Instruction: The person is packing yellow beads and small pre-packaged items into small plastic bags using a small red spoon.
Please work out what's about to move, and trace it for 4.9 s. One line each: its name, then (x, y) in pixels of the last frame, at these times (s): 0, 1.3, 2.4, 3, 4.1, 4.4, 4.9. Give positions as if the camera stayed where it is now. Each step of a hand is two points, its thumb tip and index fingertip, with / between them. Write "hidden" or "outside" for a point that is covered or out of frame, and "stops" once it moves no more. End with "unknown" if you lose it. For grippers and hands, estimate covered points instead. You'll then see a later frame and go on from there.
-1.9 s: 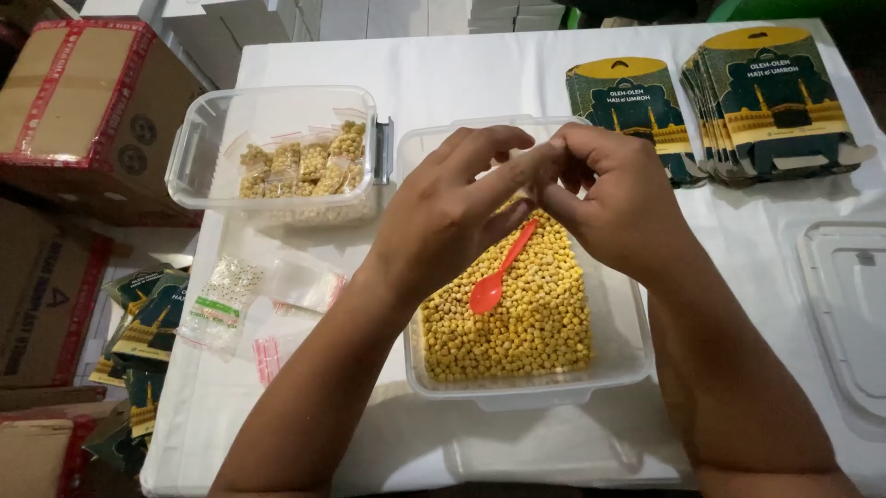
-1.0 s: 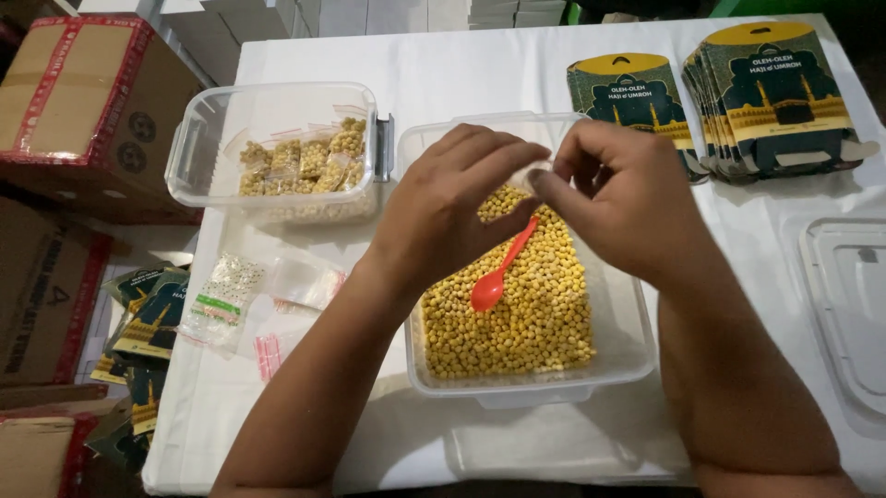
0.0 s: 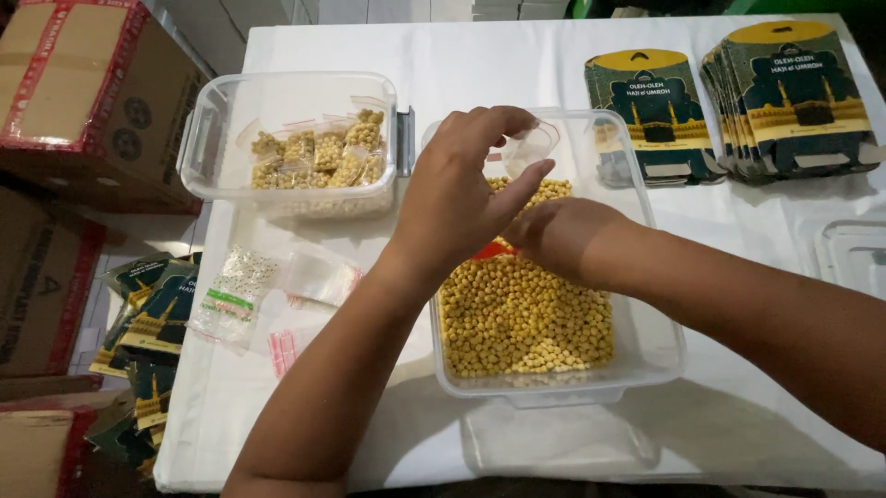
small red plastic spoon: (504, 248) (666, 175) (582, 241) (574, 270) (672, 157) (643, 200) (530, 297)
small clear zip bag: (526, 148) (542, 192) (549, 153) (547, 154) (552, 190) (550, 153) (546, 143)
left hand: (546, 170)/(531, 132) (568, 210)/(561, 176) (564, 172)/(547, 135) (563, 173)/(549, 135) (588, 213)/(570, 162) (567, 174)/(554, 131) (560, 164)/(543, 127)
right hand: (558, 238)/(544, 222) (685, 172)/(683, 162) (595, 250)/(583, 234) (592, 264)/(576, 273) (702, 153)/(729, 167) (662, 190)/(655, 215) (540, 288)/(546, 300)

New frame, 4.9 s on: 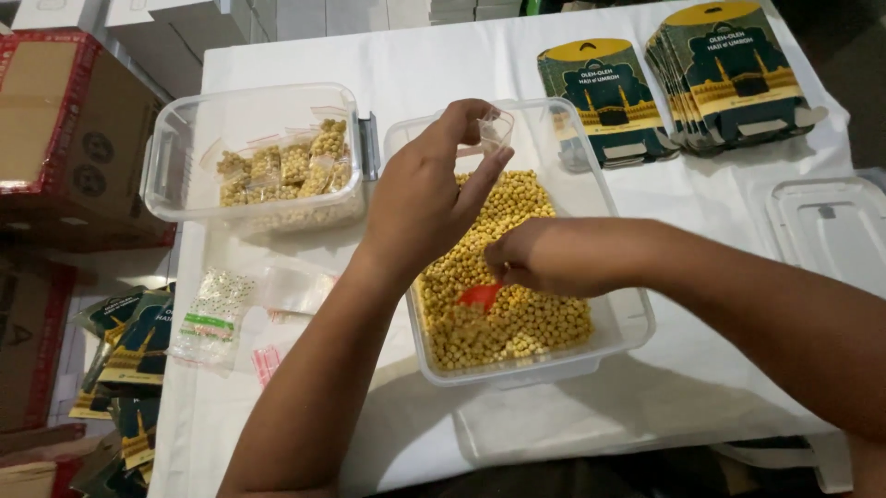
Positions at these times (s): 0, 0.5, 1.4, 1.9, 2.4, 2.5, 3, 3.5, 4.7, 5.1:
small red plastic spoon: (498, 288) (543, 246) (557, 245) (632, 142) (621, 145) (627, 140) (628, 132) (621, 145) (545, 267) (610, 165)
small clear zip bag: (491, 137) (486, 139) (482, 149) (501, 183) (501, 181) (503, 170) (502, 183) (501, 189) (497, 143) (494, 172)
left hand: (506, 155)/(487, 122) (507, 154)/(487, 118) (511, 162)/(492, 123) (534, 199)/(515, 154) (532, 193)/(517, 154) (525, 185)/(511, 146) (529, 193)/(517, 163) (535, 202)/(518, 165) (512, 163)/(494, 128) (522, 181)/(505, 145)
right hand: (507, 278)/(514, 289) (553, 241)/(560, 255) (569, 245)/(573, 253) (648, 137)/(644, 134) (640, 140)/(640, 135) (647, 135)/(642, 133) (645, 131)/(644, 126) (638, 135)/(632, 135) (556, 262)/(553, 269) (627, 162)/(620, 161)

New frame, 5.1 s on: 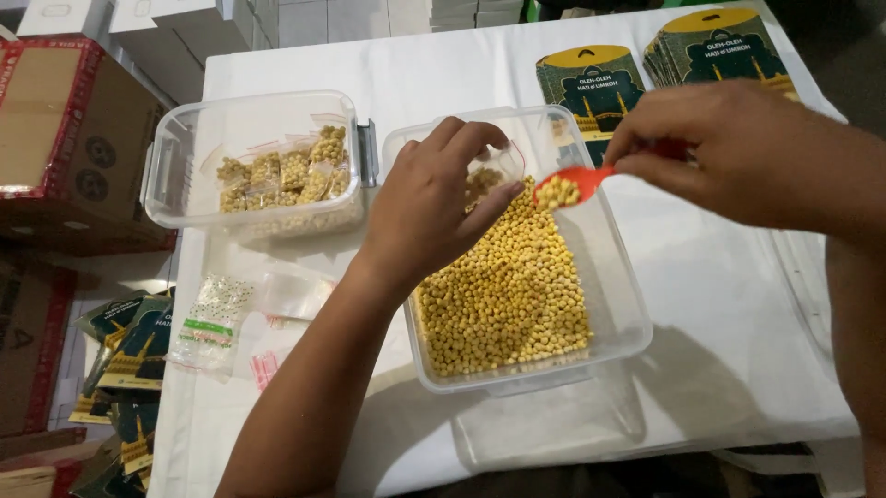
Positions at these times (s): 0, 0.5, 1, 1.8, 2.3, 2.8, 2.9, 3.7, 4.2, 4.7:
small red plastic spoon: (606, 172) (609, 138) (620, 131) (608, 131) (489, 273) stops
small clear zip bag: (493, 177) (500, 181) (503, 158) (498, 183) (494, 171) (501, 166) (505, 169) (506, 178) (339, 101) (268, 169)
left hand: (521, 186)/(504, 150) (530, 196)/(509, 159) (514, 170)/(503, 141) (525, 193)/(506, 166) (523, 188)/(486, 156) (489, 144)/(487, 147) (490, 146)/(490, 147) (498, 164)/(490, 162) (292, 62)/(296, 74) (264, 153)/(248, 172)
right hand: (625, 167)/(619, 166) (618, 134)/(626, 132) (642, 123)/(635, 121) (622, 128)/(632, 132) (542, 222)/(530, 202) (526, 138)/(526, 144) (530, 139)/(529, 147) (523, 155)/(518, 159) (514, 169)/(517, 179) (508, 177)/(510, 184)

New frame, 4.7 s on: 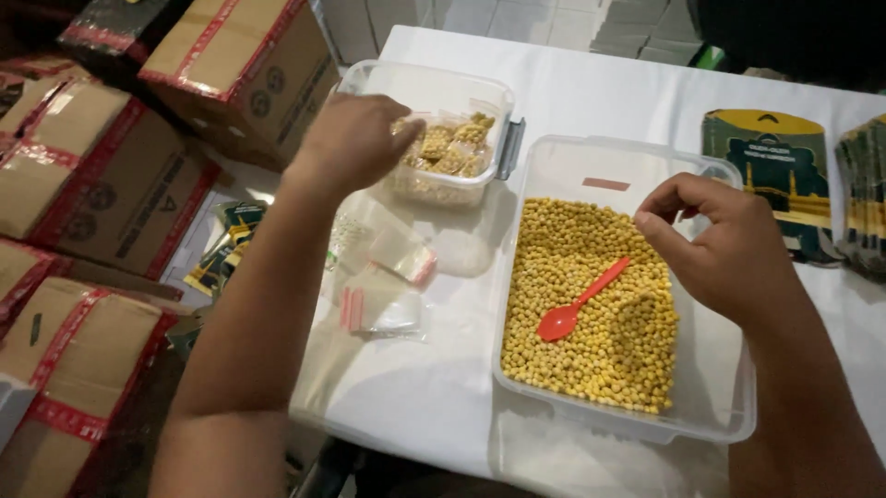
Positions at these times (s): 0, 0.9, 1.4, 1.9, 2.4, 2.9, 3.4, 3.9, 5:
small clear zip bag: (383, 310) (388, 320) (386, 282) (664, 197) (679, 147) (687, 152) (676, 131) (673, 146) (676, 172)
left hand: (422, 121)/(400, 133) (366, 331)/(364, 334) (395, 286)/(395, 282) (681, 205)/(712, 164) (674, 125)/(669, 107) (696, 158)/(695, 155) (667, 150)/(652, 170) (680, 156)/(659, 161) (693, 192)/(708, 141)
right hand: (644, 217)/(643, 224) (615, 248)/(632, 243) (677, 225)/(686, 221) (685, 198)/(698, 179) (709, 159)/(707, 155) (666, 168)/(682, 179) (680, 168)/(681, 173) (693, 162)/(696, 167) (696, 164)/(712, 184)

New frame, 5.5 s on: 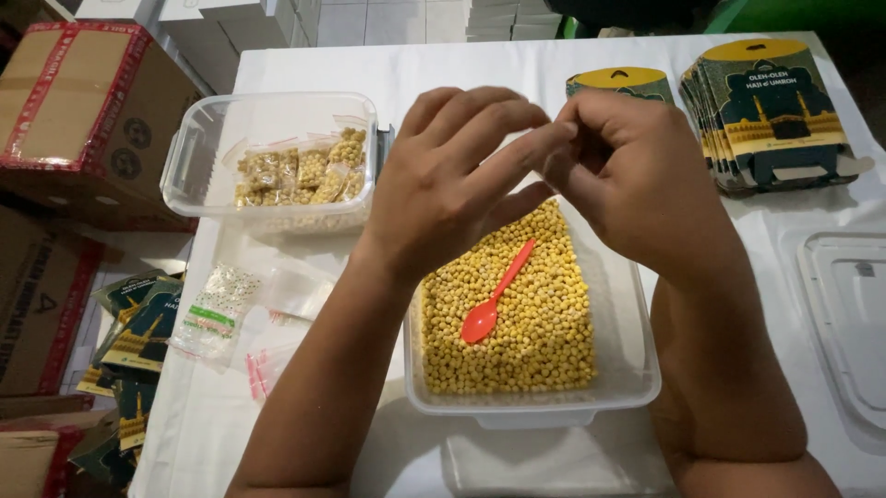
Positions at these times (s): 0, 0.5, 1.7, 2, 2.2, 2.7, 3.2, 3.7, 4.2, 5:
small red plastic spoon: (496, 296) (496, 296) (485, 311) (496, 315) (546, 266) (637, 181) (625, 171) (526, 296) (558, 274) (629, 175)
small clear zip bag: (543, 160) (540, 155) (505, 159) (508, 174) (508, 182) (515, 186) (518, 196) (515, 148) (506, 154) (522, 194)
left hand: (562, 166)/(557, 132) (551, 171)/(555, 119) (526, 184)/(518, 131) (523, 199)/(524, 148) (529, 205)/(528, 163) (538, 215)/(537, 163) (545, 224)/(545, 172) (536, 163)/(524, 125) (536, 175)/(526, 133) (549, 222)/(544, 170)
right hand: (530, 146)/(567, 170) (543, 148)/(561, 142) (494, 305)/(493, 311) (504, 308)/(506, 316) (563, 263)/(565, 276) (657, 179)/(668, 178) (645, 170)/(669, 172) (550, 289)/(535, 297) (570, 273)/(561, 282) (646, 173)/(656, 174)

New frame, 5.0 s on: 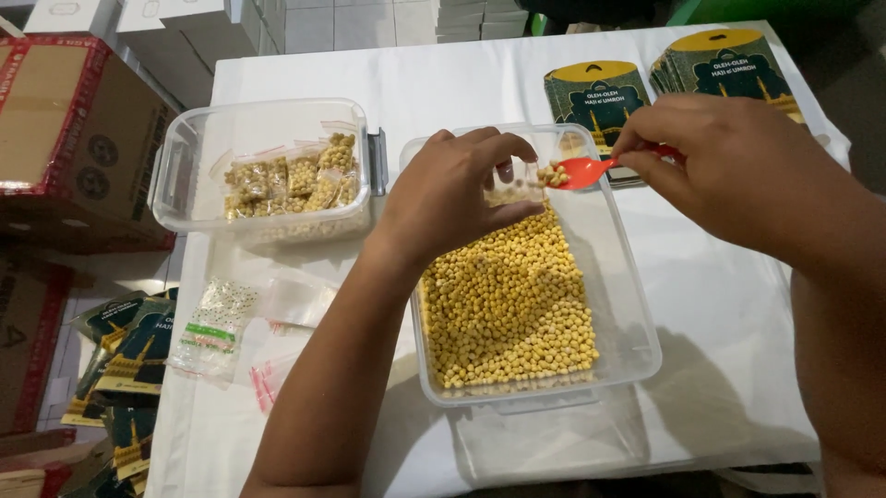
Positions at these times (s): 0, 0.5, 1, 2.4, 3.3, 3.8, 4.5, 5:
small red plastic spoon: (613, 163) (632, 146) (615, 152) (624, 145) (619, 150) (593, 150) (641, 123) (507, 334)
small clear zip bag: (514, 187) (512, 172) (517, 186) (517, 179) (516, 179) (505, 181) (509, 151) (482, 150)
left hand: (541, 213)/(533, 163) (541, 192)/(530, 151) (545, 211)/(536, 162) (543, 206)/(529, 156) (543, 204)/(534, 156) (545, 193)/(540, 152) (530, 165)/(523, 135) (504, 131)/(505, 123)
right hand: (629, 160)/(637, 160) (646, 148)/(650, 143) (636, 147)/(663, 162) (640, 148)/(640, 137) (631, 147)/(647, 150) (604, 148)/(628, 152) (648, 117)/(652, 132) (516, 327)/(527, 337)

